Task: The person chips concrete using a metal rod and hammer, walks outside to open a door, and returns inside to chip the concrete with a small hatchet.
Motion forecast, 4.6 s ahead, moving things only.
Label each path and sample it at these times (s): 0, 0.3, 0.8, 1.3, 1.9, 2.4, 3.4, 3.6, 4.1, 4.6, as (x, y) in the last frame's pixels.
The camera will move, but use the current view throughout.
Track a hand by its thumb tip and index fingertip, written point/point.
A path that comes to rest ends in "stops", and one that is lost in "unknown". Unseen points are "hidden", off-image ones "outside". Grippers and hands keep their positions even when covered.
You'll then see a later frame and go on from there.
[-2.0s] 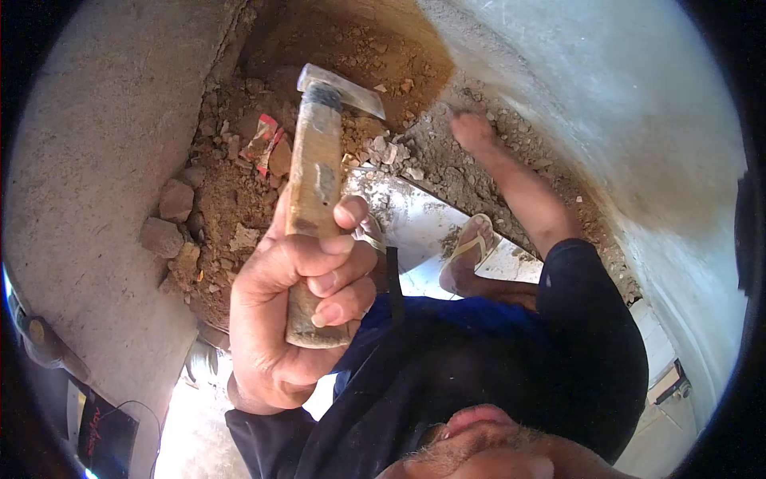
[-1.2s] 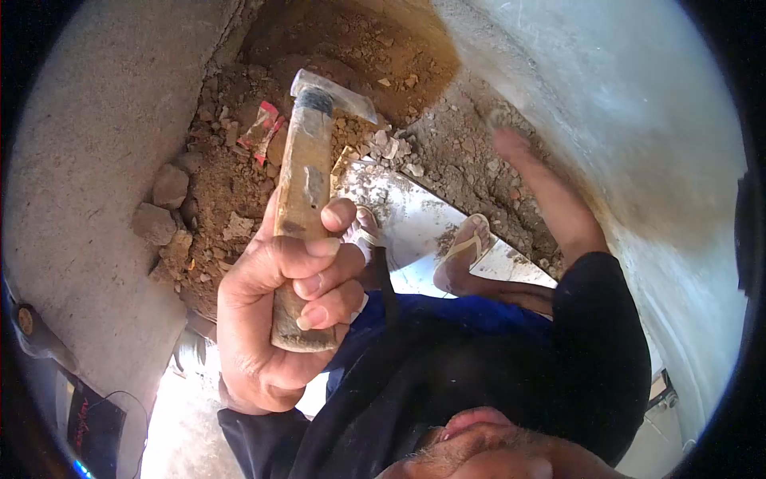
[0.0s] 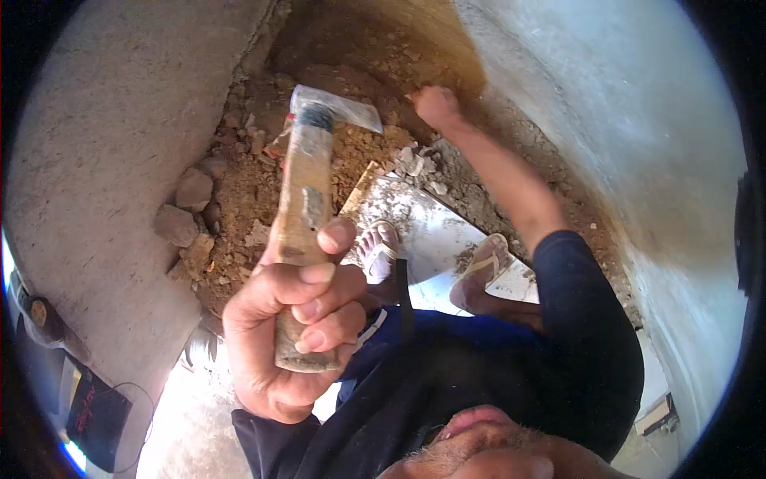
wooden-handled hammer: (306, 204) (291, 199) (300, 188) (246, 218) (266, 221) (275, 217) (243, 239) (245, 235) (290, 273) (264, 268)
metal rod: (409, 97) hidden hidden hidden (460, 99) (378, 75) (441, 71) (468, 96) (431, 84) (400, 76)
brownish concrete chunk: hidden hidden hidden hidden hidden (417, 56) (453, 94) (458, 133) (229, 285) (211, 271)
left hand: (303, 276)/(329, 218) (298, 276)/(320, 217) (315, 281)/(312, 201) (256, 303)/(269, 260) (272, 309)/(286, 270) (277, 307)/(290, 269) (249, 320)/(260, 263) (261, 332)/(261, 242) (316, 369)/(316, 248) (286, 356)/(279, 267)
right hand: (424, 102)/(427, 102) (497, 141)/(501, 142) (451, 86)/(451, 86) (457, 89)/(461, 92) (457, 101)/(461, 99) (388, 90)/(391, 87) (460, 105)/(463, 88) (465, 134)/(470, 116) (226, 276)/(226, 258) (396, 88)/(394, 77)

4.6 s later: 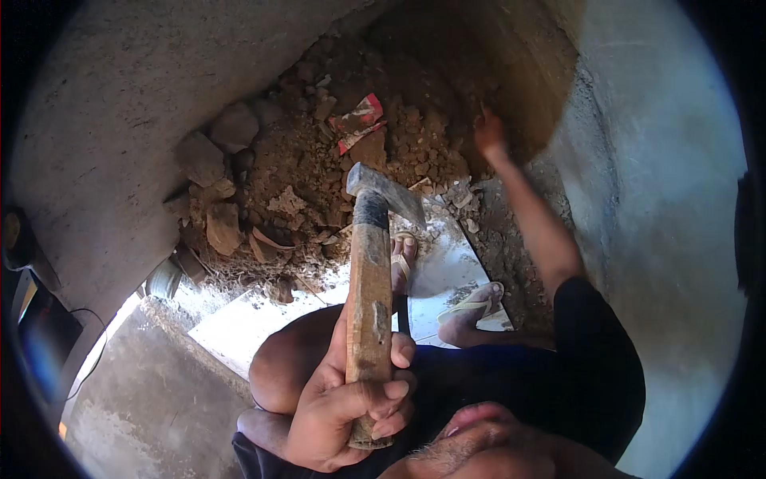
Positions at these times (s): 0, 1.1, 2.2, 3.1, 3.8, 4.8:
wooden-handled hammer: (371, 293) (371, 271) (392, 280) (368, 268) (375, 273) (480, 296)
metal rod: (482, 109) (530, 152) (483, 110) hidden (527, 159) (530, 167)
left hand: (400, 398)/(375, 289) (407, 371)/(393, 289) (424, 370)/(390, 275) (403, 361)/(375, 276) (400, 369)/(381, 283) (495, 386)/(466, 294)
right hand: (474, 118)/(476, 106) (538, 168)/(539, 166) (479, 134)/(485, 127) (503, 113)/(505, 111) (532, 182)/(532, 179) (537, 190)/(536, 191)

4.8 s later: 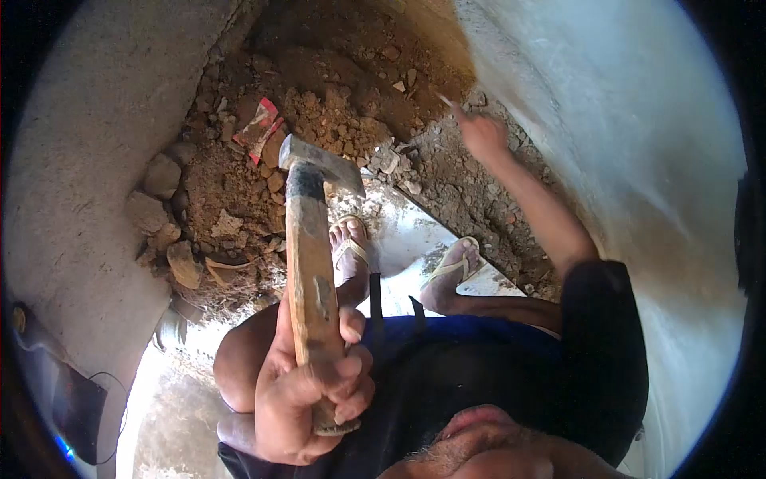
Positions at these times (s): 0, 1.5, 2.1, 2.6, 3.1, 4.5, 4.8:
wooden-handled hammer: (311, 269) (332, 306) (328, 292) (308, 297) (321, 305) (312, 321) (330, 324)
metal rod: (452, 105) hidden hidden hidden (469, 97) (487, 123) (478, 124)
left hand: (353, 377)/(310, 270) (363, 389)/(338, 289) (356, 389)/(332, 282) (334, 387)/(313, 292) (349, 393)/(321, 300) (323, 387)/(325, 337) (340, 400)/(328, 325)
right hand: (468, 126)/(471, 128) (462, 122)/(468, 124) (477, 128)/(479, 127) (503, 137)/(504, 139) (477, 118)/(477, 118) (493, 136)/(497, 137) (544, 209)/(550, 205)

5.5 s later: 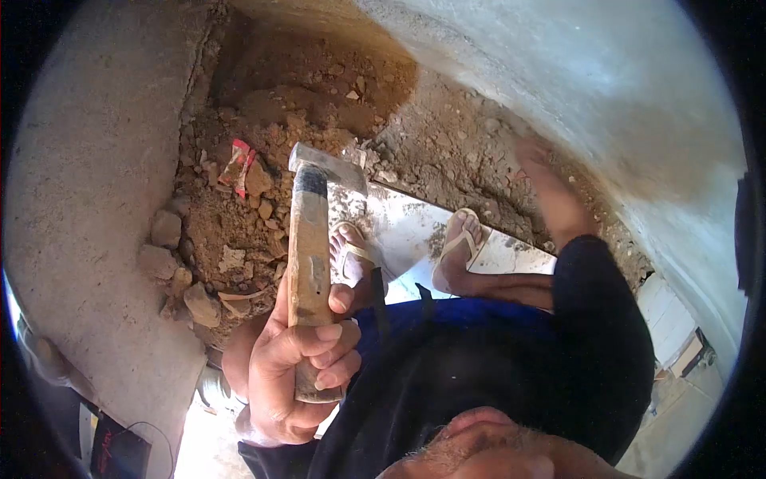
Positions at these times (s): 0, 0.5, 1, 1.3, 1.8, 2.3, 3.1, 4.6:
wooden-handled hammer: (309, 257) (298, 244) (281, 239) (289, 252) (273, 259) (263, 248) (259, 237) (256, 246)
metal rod: (408, 107) (393, 114) (465, 126) (442, 115) (403, 98) (433, 94) hidden (413, 104)
left hand: (333, 344)/(310, 254) (315, 312)/(312, 261) (305, 314)/(301, 253) (311, 329)/(292, 251) (306, 329)/(278, 264) (298, 320)/(269, 256) (283, 310)/(266, 244) (275, 330)/(264, 250)
right hand: (516, 153)/(519, 154) (413, 131)/(408, 122) (479, 141)/(480, 141) (466, 144)/(467, 144) (412, 105)/(416, 109) (443, 105)/(450, 108) (370, 79)/(375, 81) (424, 114)/(426, 115)

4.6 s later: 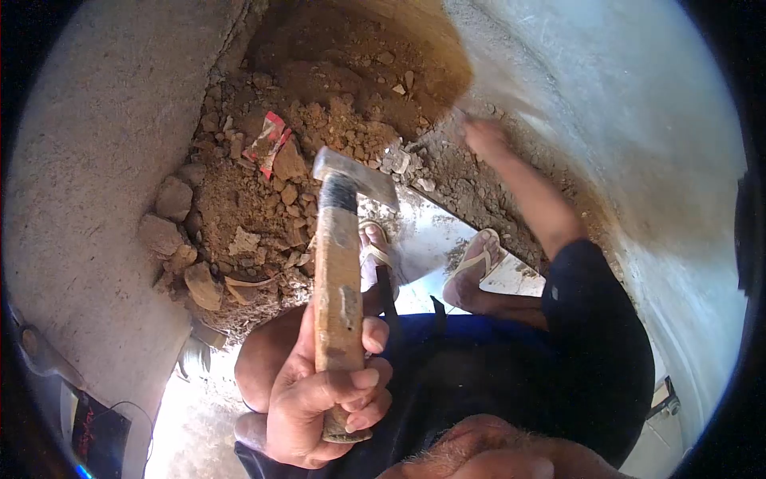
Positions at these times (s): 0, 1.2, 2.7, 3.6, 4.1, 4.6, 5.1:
wooden-handled hammer: (339, 281) (356, 287) (370, 266) (391, 339) (435, 342) (355, 304) (324, 270)
metal rod: (462, 115) (431, 96) (512, 138) (492, 118) (228, 299) (368, 164) (464, 91)
gray concrete chunk: hidden hidden (495, 115) (475, 133) (144, 329) hidden hidden
left hand: (372, 387)/(340, 281) (391, 376)/(357, 276) (407, 357)/(369, 260) (434, 407)/(405, 280) (481, 421)/(452, 311) (413, 408)/(351, 287) (379, 379)/(326, 264)
right hand: (471, 128)/(472, 128) (452, 118)/(452, 111) (530, 157)/(531, 151) (481, 138)/(494, 132) (255, 297)/(243, 274) (433, 107)/(432, 106) (482, 104)/(479, 95)

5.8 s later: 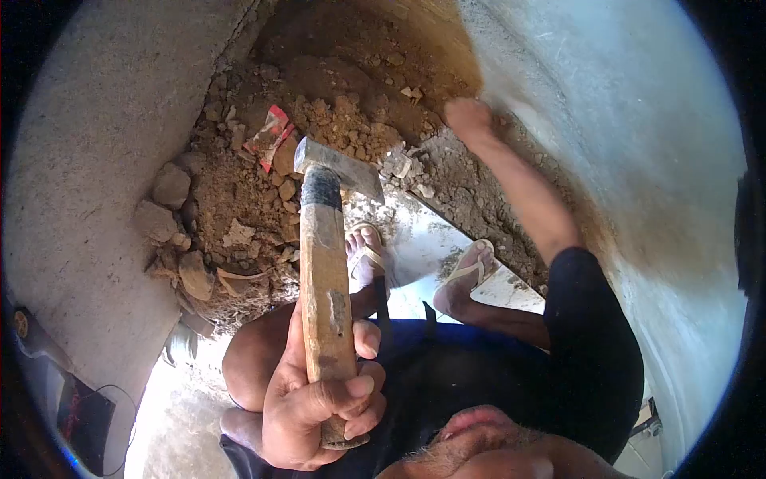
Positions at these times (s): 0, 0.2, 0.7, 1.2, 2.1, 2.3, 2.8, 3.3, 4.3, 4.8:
wooden-handled hammer: (326, 281) (343, 288) (319, 274) (257, 278) (246, 292) (252, 296) (257, 285) (298, 306) (317, 312) (331, 317)
metal rod: (470, 109) (470, 111) (469, 118) hidden hidden hidden hidden (464, 106) (524, 159) hidden
left hand: (367, 394)/(323, 277) (373, 391)/(343, 280) (353, 385)/(322, 275) (285, 373)/(266, 279) (269, 371)/(256, 302) (258, 374)/(266, 303) (273, 375)/(277, 303) (333, 400)/(304, 308) (345, 396)/(315, 316) (351, 403)/(331, 327)
right hand: (455, 115)/(457, 115) (478, 127)/(479, 128) (486, 137)/(483, 132) (484, 121)/(486, 119) (383, 33)/(389, 33) (460, 99)/(462, 97) (475, 111)/(480, 110) (470, 124)/(475, 127) (533, 180)/(536, 179) (552, 203)/(554, 205)

